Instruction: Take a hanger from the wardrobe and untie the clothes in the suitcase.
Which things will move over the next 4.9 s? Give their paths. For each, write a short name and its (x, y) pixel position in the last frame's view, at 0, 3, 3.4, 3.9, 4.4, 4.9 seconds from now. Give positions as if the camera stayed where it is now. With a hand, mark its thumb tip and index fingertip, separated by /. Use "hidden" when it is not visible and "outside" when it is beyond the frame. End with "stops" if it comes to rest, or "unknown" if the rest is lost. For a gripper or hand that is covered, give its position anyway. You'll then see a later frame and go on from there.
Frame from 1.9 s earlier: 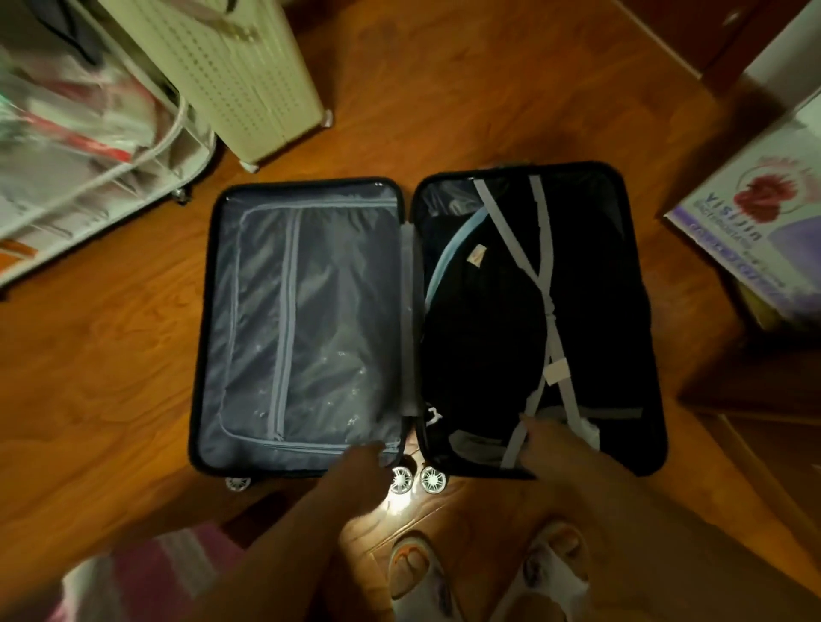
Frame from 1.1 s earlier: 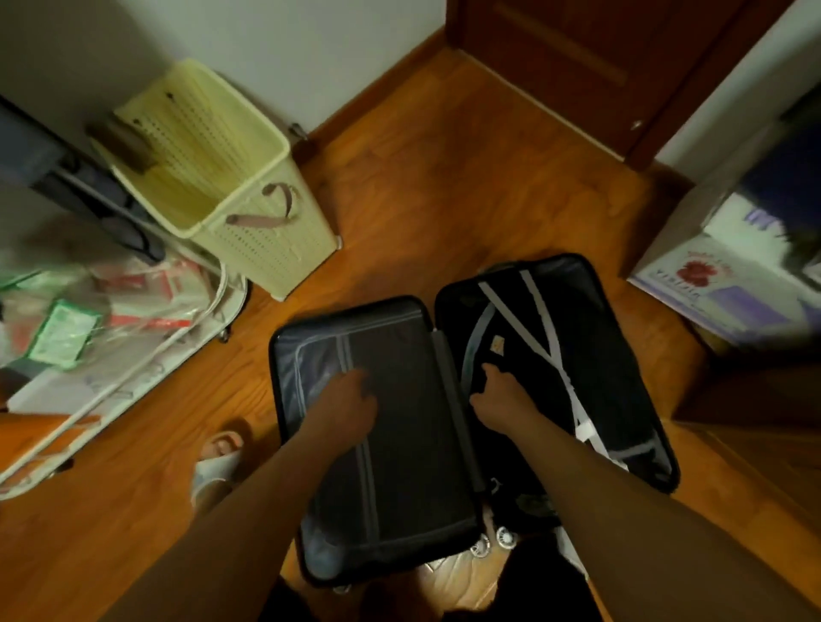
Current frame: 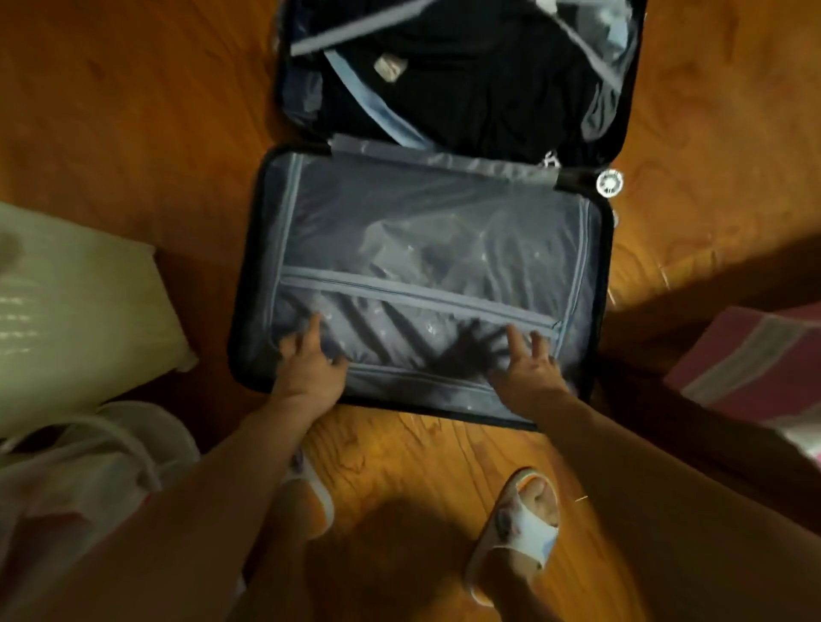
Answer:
open black suitcase with grey lining: (439, 186) (530, 201) (533, 193) (629, 120) (740, 88) outside
left hand: (342, 354)/(311, 313) (350, 178)/(347, 145) (380, 217)/(350, 208) (458, 146)/(467, 107) (525, 84)/(573, 63) outside
right hand: (487, 369)/(511, 323) (494, 426)/(494, 430) (444, 350)/(457, 305) (515, 233)/(526, 231) (621, 177)/(628, 160) (708, 127)/(713, 107)

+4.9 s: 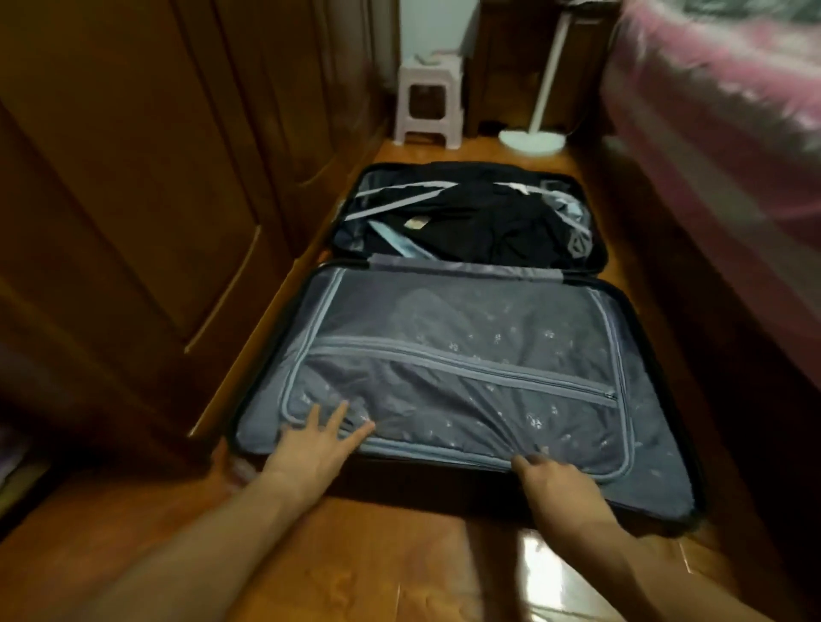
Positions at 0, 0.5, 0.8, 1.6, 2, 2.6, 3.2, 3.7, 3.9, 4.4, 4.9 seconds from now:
open black suitcase with grey lining: (468, 321) (465, 253) (474, 248) (506, 213) stops
left hand: (329, 457)/(370, 410) (344, 344)/(378, 317) (367, 316)/(388, 299) (444, 253)/(454, 250) (441, 250)/(448, 249) (456, 229)/(449, 234) (430, 258)/(452, 246) (457, 106)/(450, 123) outside outside unknown
right hand: (543, 498)/(515, 470) (532, 385)/(521, 356) (514, 347)/(503, 312) (565, 268)/(551, 257) (562, 263)/(549, 254) (572, 242)/(552, 240) (543, 262)/(538, 249) (555, 101)/(541, 111) outside outside outside

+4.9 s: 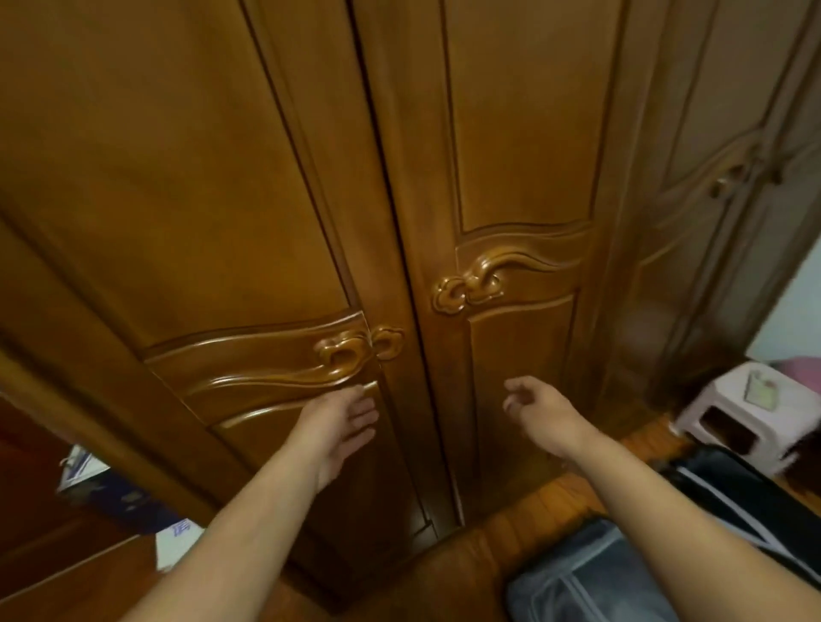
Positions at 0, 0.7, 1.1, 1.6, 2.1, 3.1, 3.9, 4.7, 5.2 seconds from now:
green hanger: hidden hidden (146, 216) (146, 216) (146, 216) (141, 190) (130, 160) (246, 383) outside
carved wooden wardrobe door: (244, 269) (263, 297) (6, 496) outside outside outside stops
left hand: (364, 393)/(365, 391) (404, 371)/(396, 387) outside outside outside (130, 218)/(98, 224) (121, 176)/(157, 204) (263, 424)/(293, 431) outside
right hand: (511, 403)/(506, 385) (522, 388)/(501, 343) outside outside/(187, 612) (338, 565)/(261, 500) (273, 192)/(254, 152) (285, 196)/(270, 177) (384, 395)/(374, 387) outside

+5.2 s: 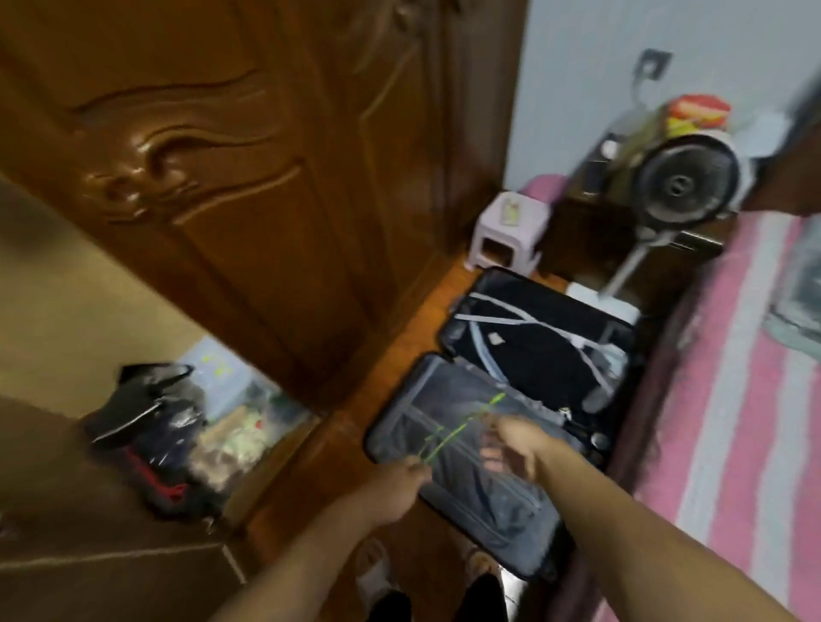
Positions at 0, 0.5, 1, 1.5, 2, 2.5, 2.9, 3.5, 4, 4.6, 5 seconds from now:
green hanger: (455, 432) (510, 406) (492, 404) (519, 401) stops
grey buckled suitcase straps: (545, 327) (545, 327) (545, 327) (545, 327) (544, 328) (542, 331) (542, 339) (545, 343) (540, 341) (581, 356) (604, 395)
left hand: (413, 454)/(424, 469) (495, 476)/(495, 451) (469, 437)/(476, 432) (501, 377)/(505, 366) (517, 341)/(520, 326) (528, 365)/(536, 351) (521, 348)/(529, 341) (538, 344)/(544, 338) (534, 343)/(541, 336) (473, 336)/(469, 331) (488, 360)/(487, 354)
right hand: (478, 421)/(474, 429) (557, 430)/(556, 428) (525, 398)/(517, 397) (563, 354)/(562, 348) (563, 345)/(560, 344) (541, 336)/(545, 329) (536, 347)/(542, 339) (545, 348)/(549, 341) (542, 347)/(539, 338) (576, 348)/(573, 350) (558, 388)/(588, 373)

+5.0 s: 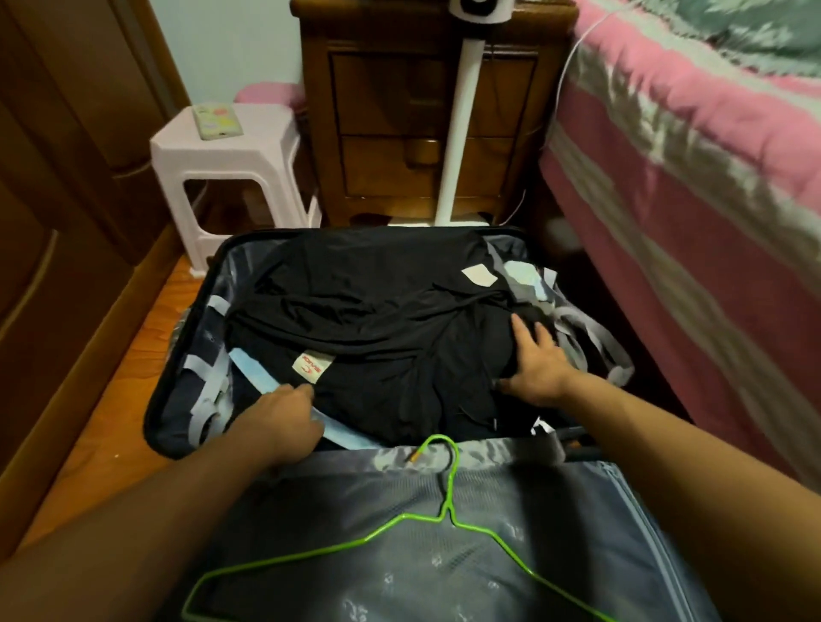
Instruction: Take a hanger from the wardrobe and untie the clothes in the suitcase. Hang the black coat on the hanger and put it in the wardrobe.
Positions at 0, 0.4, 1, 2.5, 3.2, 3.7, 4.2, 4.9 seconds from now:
black and grey coat: (391, 333) (393, 333) (480, 332) hidden hidden hidden hidden hidden
green hanger: (436, 545) (436, 545) outside hidden hidden hidden hidden hidden
left hand: (316, 417)/(307, 403) (394, 518)/(382, 503) outside unknown
right hand: (494, 379)/(520, 317) (557, 340)/(545, 335) outside unknown

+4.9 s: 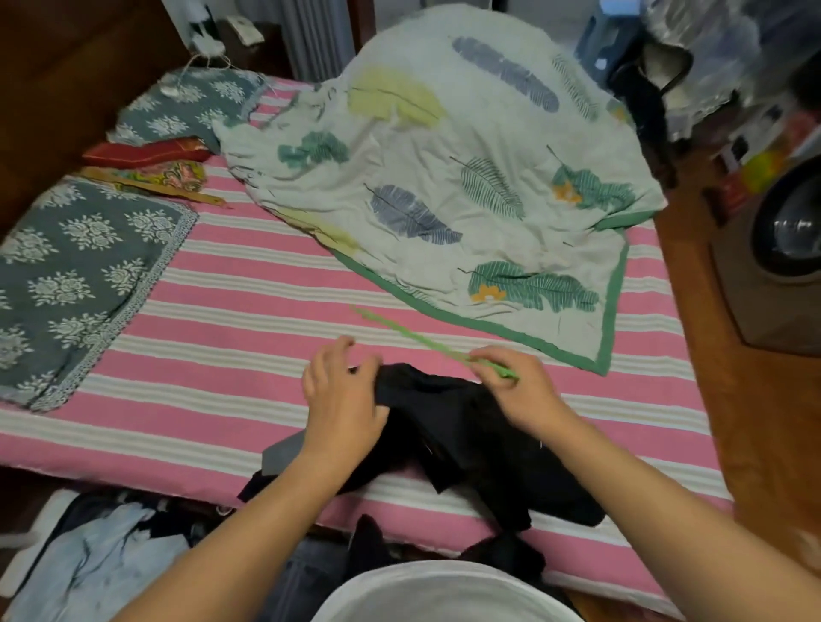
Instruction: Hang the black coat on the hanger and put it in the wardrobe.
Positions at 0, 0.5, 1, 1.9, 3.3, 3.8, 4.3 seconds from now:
black and grey coat: (443, 442) (445, 421) (478, 430) (518, 417) (644, 270) (637, 307) (656, 267)
green hanger: (449, 349) (558, 419) (494, 387) (520, 383) (675, 157) (630, 121) (698, 80)
left hand: (372, 408)/(374, 373) (425, 309)/(410, 302) (447, 326)/(456, 322) (484, 312)/(496, 288) outside (554, 71)/(586, 30) outside
right hand: (472, 368)/(466, 362) (588, 386)/(603, 412) (499, 334)/(500, 348) (509, 366)/(512, 365) outside outside outside

